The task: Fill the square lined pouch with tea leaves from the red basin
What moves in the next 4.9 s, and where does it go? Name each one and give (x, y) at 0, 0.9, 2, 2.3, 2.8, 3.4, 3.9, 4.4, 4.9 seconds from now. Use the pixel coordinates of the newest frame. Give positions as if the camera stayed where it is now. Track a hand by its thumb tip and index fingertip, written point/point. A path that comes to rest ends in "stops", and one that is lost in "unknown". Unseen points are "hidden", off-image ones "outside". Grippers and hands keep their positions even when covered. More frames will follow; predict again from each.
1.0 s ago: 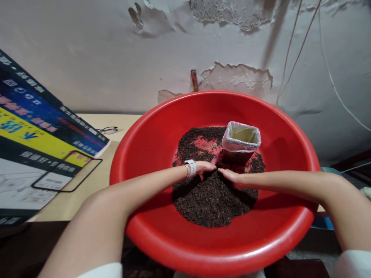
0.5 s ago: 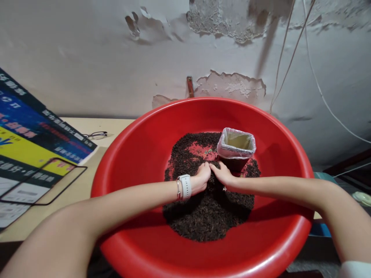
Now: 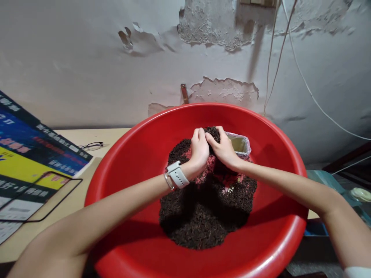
square lined pouch: (237, 151) (237, 151) (237, 151) (237, 151) (237, 151) (237, 151) (232, 169) (217, 172) (215, 172)
left hand: (202, 130)/(207, 135) (216, 140)/(216, 141) (197, 182)/(199, 179) (196, 188)/(199, 182) (227, 243)/(244, 241) (212, 163)/(223, 151) (221, 180)/(217, 186) (212, 189)/(203, 190) (210, 159)/(205, 167)
right hand: (208, 134)/(209, 131) (222, 119)/(226, 124) (198, 183)/(200, 180) (215, 137)/(218, 138) (206, 208)/(203, 192) (209, 232)/(201, 208) (209, 234)/(200, 207) (204, 225)/(202, 210) (186, 226)/(190, 209)

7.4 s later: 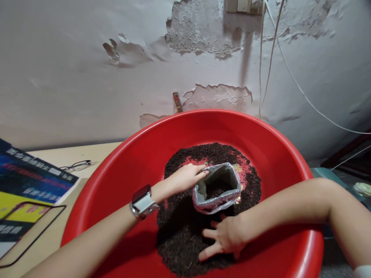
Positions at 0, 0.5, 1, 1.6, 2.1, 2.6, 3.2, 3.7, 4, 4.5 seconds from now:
right hand: (231, 264)/(199, 262) (217, 268)/(204, 244) (196, 203)/(193, 190) outside/(186, 263) (212, 273)/(185, 257) (216, 271)/(194, 253) (195, 272)/(186, 246) (198, 189)/(202, 175) (193, 211)/(197, 191) (232, 256)/(204, 249)

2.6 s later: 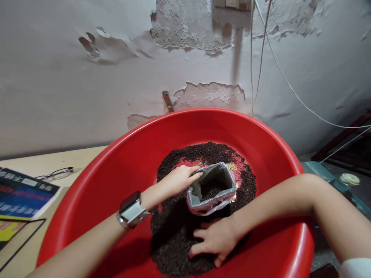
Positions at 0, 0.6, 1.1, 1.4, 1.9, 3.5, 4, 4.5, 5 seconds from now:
left hand: (203, 172)/(203, 174) (203, 174)/(203, 176) (195, 177)/(193, 185) unknown
right hand: (214, 272)/(191, 256) (192, 277)/(182, 251) (192, 191)/(196, 177) (187, 215)/(191, 193) (230, 255)/(201, 251) (186, 233)/(183, 226) (214, 267)/(193, 249) outside/(196, 244) outside/(197, 245)

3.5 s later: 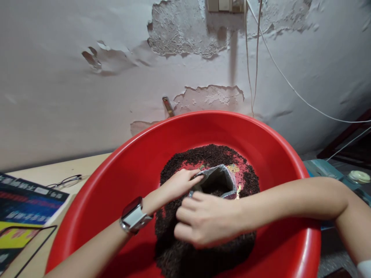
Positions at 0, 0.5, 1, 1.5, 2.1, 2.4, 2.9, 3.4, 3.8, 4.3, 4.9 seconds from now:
square lined pouch: (214, 185) (212, 192) (213, 192) (213, 192) (213, 192) (214, 191) (213, 194) (214, 195) (214, 195) (213, 192) (213, 192)
right hand: (187, 237)/(185, 230) (218, 272)/(197, 253) outside/(200, 248) outside/(202, 249) outside/(209, 262) (188, 276)/(188, 258) (188, 168)/(199, 171) (193, 167)/(200, 170) (189, 187)/(201, 186) (239, 260)/(227, 246) (231, 263)/(220, 227)

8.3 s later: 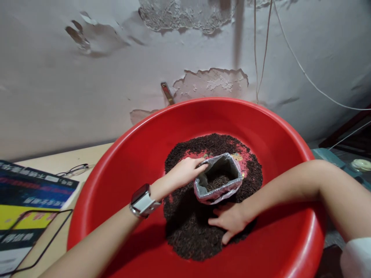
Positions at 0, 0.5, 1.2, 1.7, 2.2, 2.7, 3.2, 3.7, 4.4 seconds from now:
right hand: (223, 248)/(210, 225) (208, 272)/(197, 247) (210, 191)/(208, 179) (239, 236)/(223, 220) (241, 237)/(225, 215) (214, 251)/(204, 230) (204, 189)/(199, 175) (235, 243)/(215, 227) unknown

